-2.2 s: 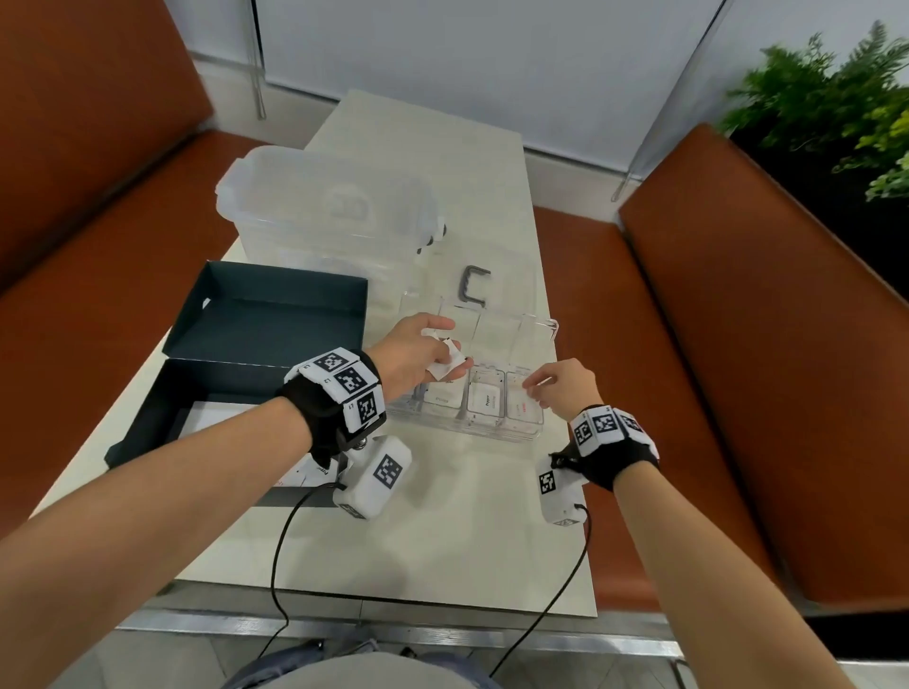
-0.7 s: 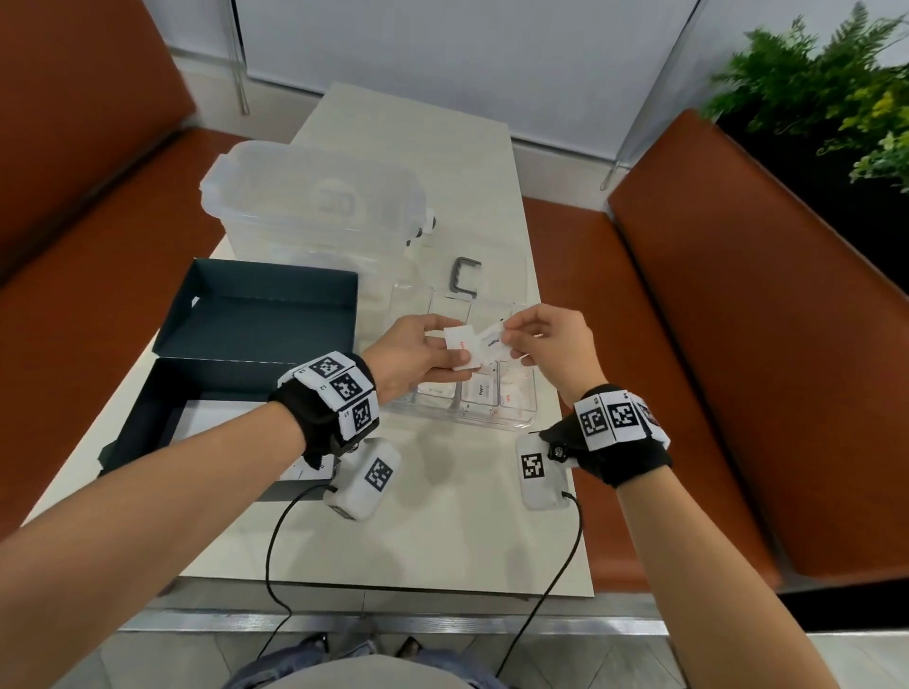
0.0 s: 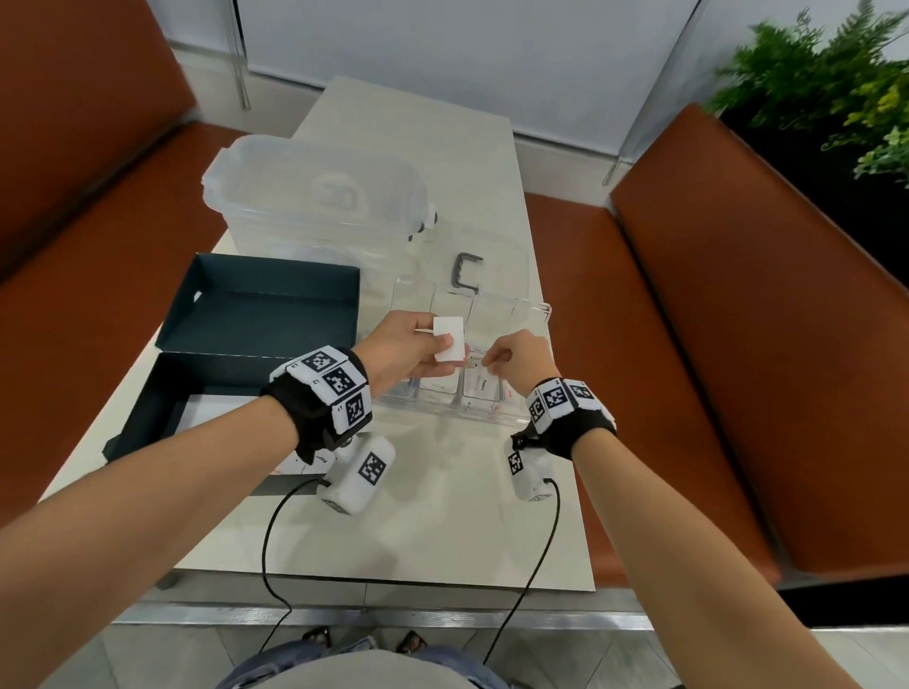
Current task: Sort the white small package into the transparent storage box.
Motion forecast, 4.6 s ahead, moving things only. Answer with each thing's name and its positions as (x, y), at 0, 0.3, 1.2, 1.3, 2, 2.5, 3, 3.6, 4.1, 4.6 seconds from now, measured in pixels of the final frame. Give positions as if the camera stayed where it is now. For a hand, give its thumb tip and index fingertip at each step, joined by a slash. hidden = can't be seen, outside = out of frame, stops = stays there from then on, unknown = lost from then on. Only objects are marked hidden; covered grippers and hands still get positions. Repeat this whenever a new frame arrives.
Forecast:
bunch of white packets: hidden hidden hidden hidden hidden hidden (206, 452) (197, 449) (186, 443) (200, 409)
left hand: (451, 341)/(454, 333) (446, 356)/(454, 340) (461, 340)/(468, 335) (459, 341)/(466, 335) (328, 341)/(340, 331) (156, 403)/(148, 383) stops
right hand: (500, 365)/(489, 364) (491, 351)/(486, 351) (523, 375)/(524, 370) (521, 377)/(520, 372) (413, 354)/(402, 351) (310, 455)/(283, 435) (248, 452)/(231, 430) (216, 466)/(193, 444) (194, 475)/(201, 459) (206, 426)/(231, 414)

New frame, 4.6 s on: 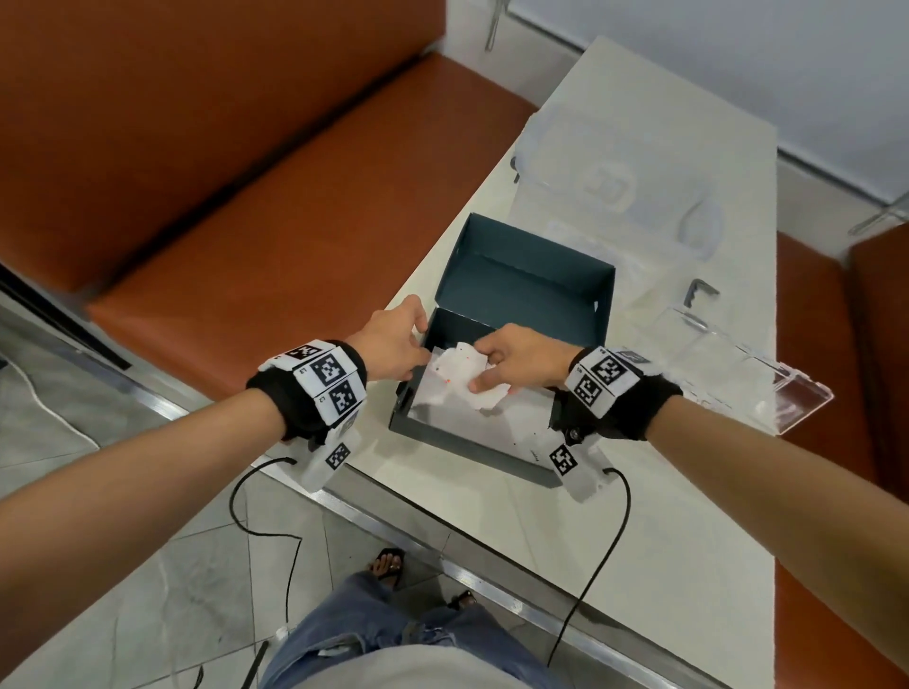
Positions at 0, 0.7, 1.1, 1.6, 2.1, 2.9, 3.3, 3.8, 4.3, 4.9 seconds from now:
bunch of white packets: (467, 372) (562, 309) (419, 314) (411, 339) (414, 304) (719, 340) (730, 355) (710, 354) (707, 385) (707, 394)
small white packet: hidden hidden hidden hidden hidden (766, 363) (782, 402) (725, 440) stops
left hand: (428, 350)/(423, 332) (592, 303)/(603, 313) (427, 312)/(420, 321) (427, 355)/(409, 353) (442, 303)/(415, 316) (741, 370)/(723, 367) (762, 377)/(733, 382) (737, 375)/(713, 385) (763, 344)/(734, 388) (761, 349)/(731, 395)
right hand: (466, 389)/(487, 385) (551, 336)/(555, 326) (553, 464)/(503, 417) (515, 445)/(494, 422) (486, 404)/(473, 417) (759, 348)/(748, 344) (788, 397)/(784, 386) (736, 436)/(728, 429) (721, 452)/(719, 442) (705, 445)/(698, 430)

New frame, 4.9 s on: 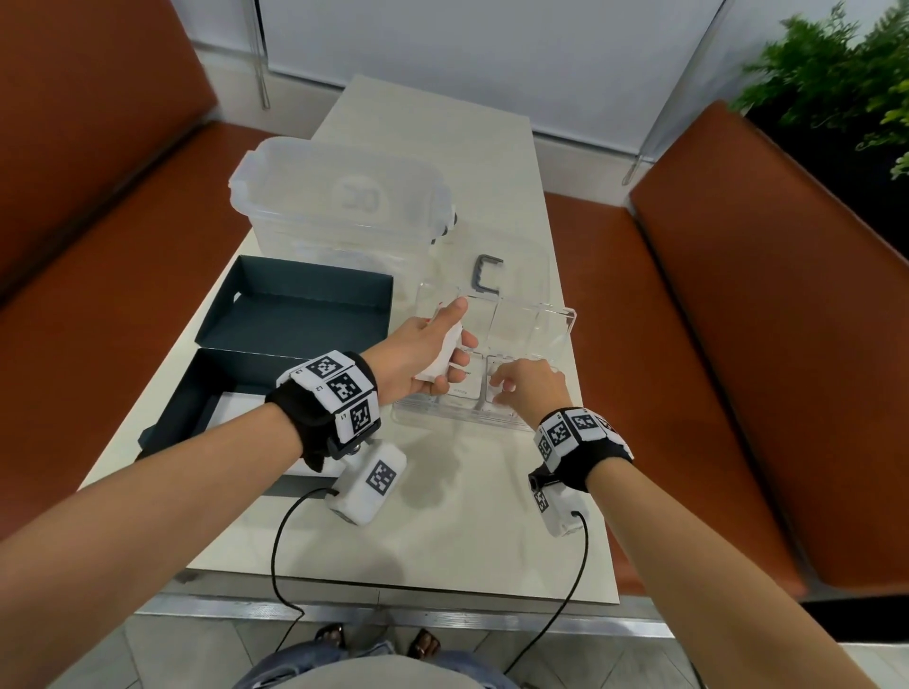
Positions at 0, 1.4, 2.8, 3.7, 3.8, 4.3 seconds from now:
bunch of white packets: (445, 348) (469, 336) (473, 343) (449, 333) stops
left hand: (465, 295)/(473, 342) (477, 336)/(492, 334) (485, 327)/(498, 336) (461, 336)/(474, 327) (461, 336)/(473, 327) (462, 326)/(480, 327)
right hand: (498, 393)/(492, 383) (558, 374)/(556, 373) (552, 376)/(541, 375) (520, 375)/(525, 370) (517, 377)/(523, 372) (510, 367)/(511, 365)

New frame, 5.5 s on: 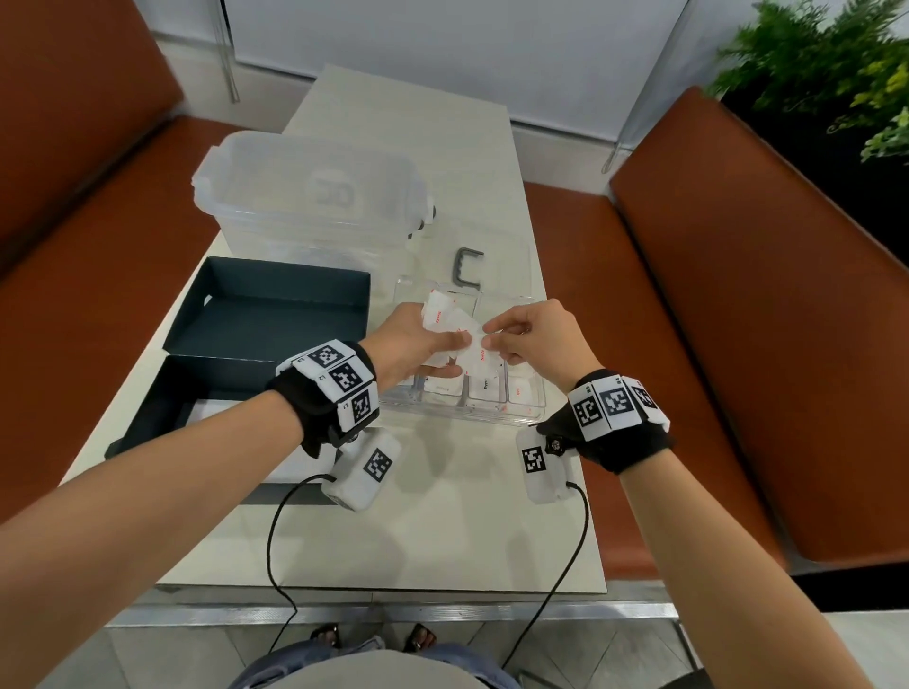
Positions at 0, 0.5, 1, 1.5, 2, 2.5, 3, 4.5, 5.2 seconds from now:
bunch of white packets: (445, 322) (447, 326) (460, 325) (446, 332) (441, 332) (448, 339) (445, 348) (445, 338) (445, 337)
small white packet: (474, 345) (477, 337) (477, 347) (526, 380) (523, 386) (524, 388) (524, 388) hidden hidden
small white packet: hidden hidden hidden hidden hidden hidden (488, 324) (531, 377) (522, 386)
left hand: (471, 337)/(466, 332) (465, 311)/(475, 323) (479, 311)/(489, 332) (465, 311)/(478, 334) (459, 313)/(474, 334) (459, 302)/(485, 323) (460, 337)/(479, 335) (462, 320)/(475, 336) (463, 321)/(477, 337)
right hand: (484, 338)/(486, 331) (489, 319)/(490, 324) (484, 324)/(487, 329) (534, 364)/(538, 363) (521, 382)/(525, 380) (523, 363)/(519, 361) (490, 304)/(487, 300) (538, 358)/(539, 358) (528, 382)/(526, 370)

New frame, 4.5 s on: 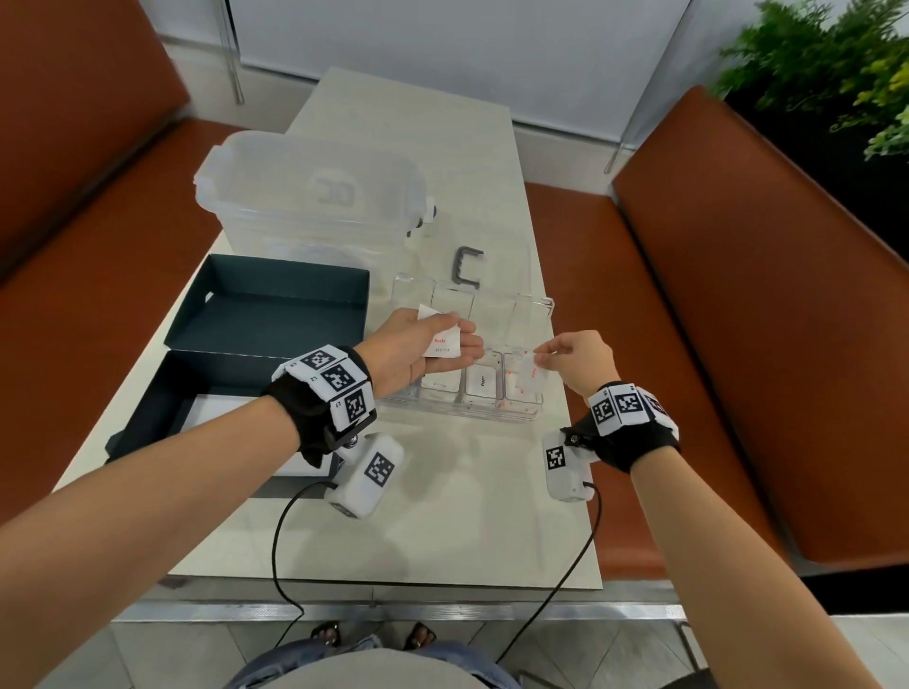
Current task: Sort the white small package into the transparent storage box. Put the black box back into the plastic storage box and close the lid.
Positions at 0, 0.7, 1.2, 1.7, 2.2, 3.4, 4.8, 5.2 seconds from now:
black cardboard box with hinged lid: (251, 359) (251, 359) (251, 359) (251, 359) (251, 359) (251, 359) (251, 359) (229, 381)
bunch of white packets: (440, 334) (440, 333) (441, 331) (461, 333) (476, 348) (520, 382) hidden (503, 381)
left hand: (457, 316)/(470, 332) (458, 317)/(473, 333) (440, 283)/(470, 324) (449, 319)/(471, 329) (474, 282)/(502, 350) (487, 332)/(490, 321) (286, 298)/(297, 289) (178, 353)/(158, 358)
right hand: (535, 355)/(535, 355) (525, 379)/(524, 367) (520, 352)/(513, 351) (486, 322)/(487, 319) (483, 334)/(481, 334) (538, 370)/(535, 375) (382, 326)/(374, 322) (321, 367)/(351, 357)

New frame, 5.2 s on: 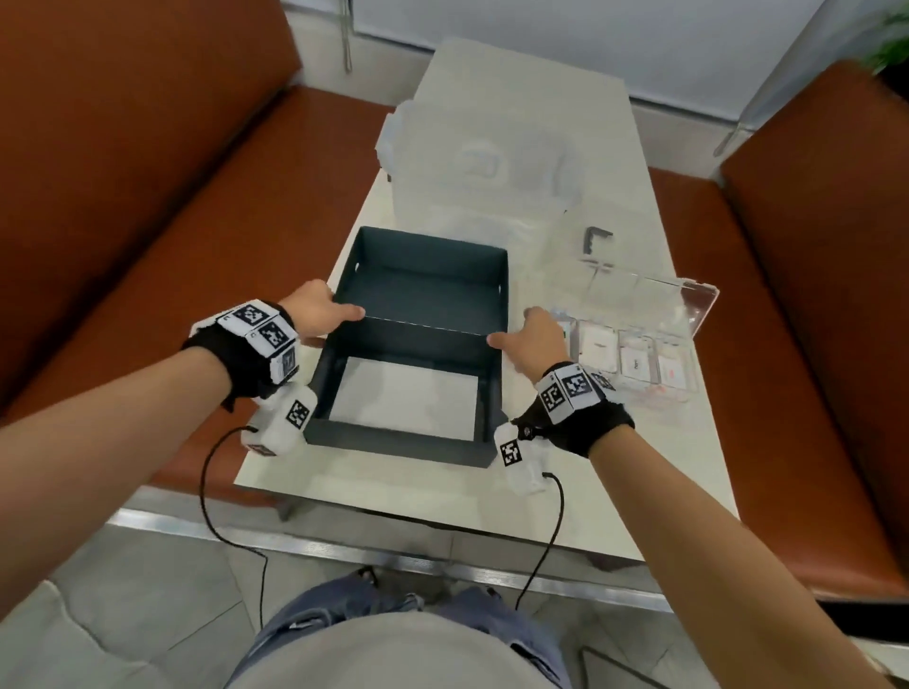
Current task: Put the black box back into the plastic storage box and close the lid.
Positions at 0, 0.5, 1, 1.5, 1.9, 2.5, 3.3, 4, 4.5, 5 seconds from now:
black cardboard box with hinged lid: (416, 341) (423, 314) (435, 314) (431, 355) (435, 350) (491, 107) (487, 117) (471, 181) (483, 182) (483, 182)
left hand: (363, 311)/(340, 314) (364, 295)/(360, 273) (353, 288)/(365, 261) (372, 293)/(379, 316) (391, 311)/(384, 327) (409, 90)/(406, 91) (394, 141)/(394, 145) (389, 139)/(387, 136) (419, 124)/(412, 109) (585, 202)/(565, 210)
right hand: (489, 336)/(512, 329) (511, 313)/(512, 308) (530, 318)/(525, 298) (506, 330)/(518, 313) (500, 342)/(515, 317) (583, 146)/(577, 147) (524, 100)/(560, 105) (521, 188)/(530, 193) (586, 138)/(586, 146) (675, 261)/(659, 241)

